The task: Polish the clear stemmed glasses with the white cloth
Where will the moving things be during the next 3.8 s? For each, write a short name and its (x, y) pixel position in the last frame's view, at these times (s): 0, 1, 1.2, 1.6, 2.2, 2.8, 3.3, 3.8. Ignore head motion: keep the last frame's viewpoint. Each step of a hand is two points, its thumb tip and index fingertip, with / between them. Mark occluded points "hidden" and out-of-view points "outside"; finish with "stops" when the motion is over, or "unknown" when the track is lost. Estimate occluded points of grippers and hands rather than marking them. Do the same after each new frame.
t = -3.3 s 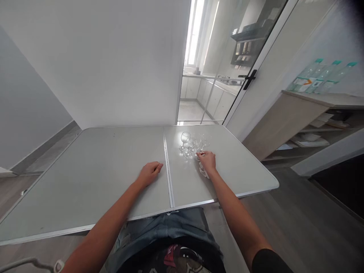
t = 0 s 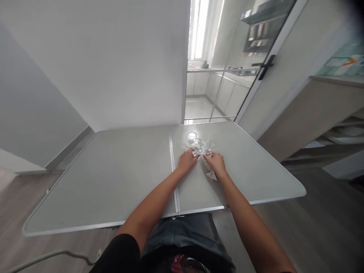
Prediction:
white cloth: (211, 173) (150, 174) (145, 172) (144, 173) (194, 178) (209, 164) (208, 163) (197, 166)
clear stemmed glass: (195, 149) (125, 154) (125, 155) (123, 154) (119, 158) stops
clear stemmed glass: (207, 150) (142, 155) (137, 152) (135, 154) (134, 156) stops
clear stemmed glass: hidden hidden hidden hidden (185, 145) (190, 142) (175, 153) (112, 170)
clear stemmed glass: hidden hidden hidden hidden hidden (211, 143) (212, 145) (200, 151)
left hand: (199, 155)/(195, 152) (128, 159)/(129, 159) (129, 159)/(130, 160) (126, 159)/(128, 160) (138, 168)/(137, 170) (193, 149)/(187, 145) (177, 155)/(178, 159) (121, 171)/(123, 174)
right hand: (205, 155)/(206, 155) (140, 158)/(141, 163) (136, 158)/(138, 161) (135, 159)/(137, 159) (191, 157)/(193, 158) (207, 147)/(212, 145) (209, 149)/(210, 148) (196, 150)/(196, 148)

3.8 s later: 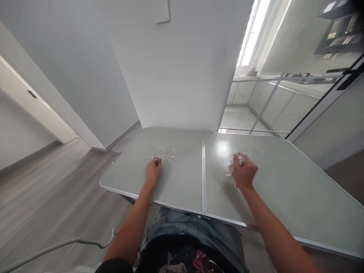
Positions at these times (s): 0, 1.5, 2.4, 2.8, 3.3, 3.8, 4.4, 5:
white cloth: (232, 173) (244, 173) (185, 174) (188, 177) (211, 169) (208, 163) (210, 165) (214, 157)
clear stemmed glass: hidden (244, 160) (181, 154) (179, 157) stops
clear stemmed glass: (239, 159) (168, 158) stops
left hand: (160, 159)/(161, 162) (167, 168)/(165, 174) (167, 169)/(166, 174) (168, 168)/(166, 174) (208, 161)/(206, 161) (196, 150)/(201, 155) (204, 156)/(205, 162) (205, 159)/(201, 153)
right hand: (234, 157)/(233, 155) (236, 159)/(244, 159) (178, 157)/(180, 162) (179, 163)/(181, 161) (211, 154)/(206, 150) (212, 158)/(215, 158) (214, 153)/(213, 152) (218, 154)/(223, 142)

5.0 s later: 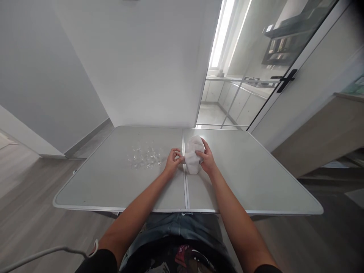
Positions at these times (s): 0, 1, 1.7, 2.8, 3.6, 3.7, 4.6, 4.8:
white cloth: (193, 155) (194, 157) (194, 154) hidden (188, 155) (186, 158) (186, 155) (189, 158)
clear stemmed glass: (158, 157) (158, 157) (159, 159) (184, 158) (183, 157) (183, 159) (182, 157) (184, 159)
left hand: (185, 158)/(180, 152) (180, 166)/(180, 168) (168, 160)/(154, 154) (185, 163)/(182, 154) stops

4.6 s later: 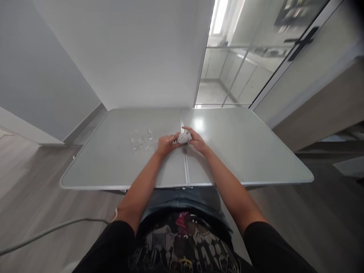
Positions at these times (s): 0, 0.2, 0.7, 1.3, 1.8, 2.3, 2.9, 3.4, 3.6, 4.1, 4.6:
white cloth: (184, 137) (187, 140) (185, 139) (183, 139) (182, 139) (182, 139) (183, 137) (191, 132) (184, 138) (184, 134) (186, 132)
left hand: (182, 145)/(179, 135) (184, 146)/(181, 135) (183, 146)/(180, 136) (181, 144)/(178, 135) (179, 146)/(177, 137) (180, 146)/(178, 137) (180, 143)/(177, 135) (179, 143)/(175, 134) (180, 144)/(177, 136) (185, 151)/(179, 146) (182, 147)/(183, 145)
right hand: (190, 145)/(182, 130) (194, 143)/(185, 133) (191, 144)/(184, 134) (188, 144)/(182, 130) (188, 145)/(183, 129) (189, 145)/(184, 128) (189, 143)/(186, 126) (194, 140)/(193, 125) (191, 142)/(187, 129) (193, 136)/(188, 132) (194, 134)/(190, 131)

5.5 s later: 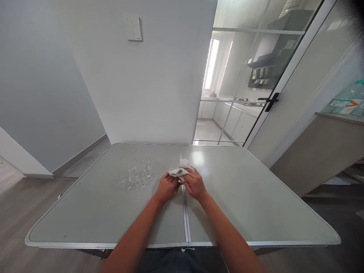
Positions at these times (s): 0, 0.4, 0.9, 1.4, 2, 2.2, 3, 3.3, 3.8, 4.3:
white cloth: (179, 171) (184, 175) (174, 172) (180, 173) (184, 176) (180, 180) (185, 176) (187, 175) (179, 177) (178, 181)
clear stemmed glass: (180, 177) (182, 175) (176, 175) (181, 179) (181, 174) (177, 170) (184, 180) (186, 176) (178, 170) (176, 168)
left hand: (179, 183)/(179, 183) (179, 179)/(177, 182) (175, 179)/(175, 183) (181, 185)/(179, 188) (179, 178)/(178, 184) (175, 174)/(175, 181) (183, 185)/(179, 188) (182, 180)/(179, 184) (178, 177)/(180, 179) (177, 176)/(176, 180)
right hand: (185, 181)/(178, 178) (192, 170)/(186, 165) (180, 184)/(172, 177) (190, 173)/(185, 175) (188, 171)/(185, 170) (184, 175)/(182, 166) (190, 173)/(185, 174) (191, 168)/(188, 171) (183, 174)/(179, 170) (179, 178)/(179, 178)

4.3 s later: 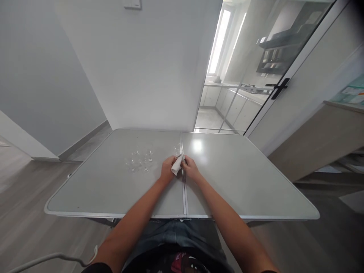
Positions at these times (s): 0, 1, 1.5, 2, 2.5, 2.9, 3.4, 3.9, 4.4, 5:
white cloth: (178, 165) (177, 166) (178, 162) (180, 167) (179, 168) (179, 163) (178, 165) (193, 154) (188, 157) (190, 157)
left hand: (177, 160)/(177, 164) (173, 156)/(176, 152) (171, 154)/(174, 151) (171, 156)/(175, 152) (172, 157)/(175, 152) (170, 156)/(174, 151) (172, 156)/(175, 151) (171, 156)/(174, 150) (171, 156)/(168, 148) (177, 160)/(174, 151)
right hand: (179, 162)/(179, 162) (179, 165)/(180, 165) (180, 164)/(179, 161) (181, 161)/(181, 163) (180, 164)/(180, 163) (180, 165)/(180, 163) (179, 164)/(180, 163) (197, 153)/(195, 152) (186, 160)/(190, 158) (192, 153)/(190, 152)

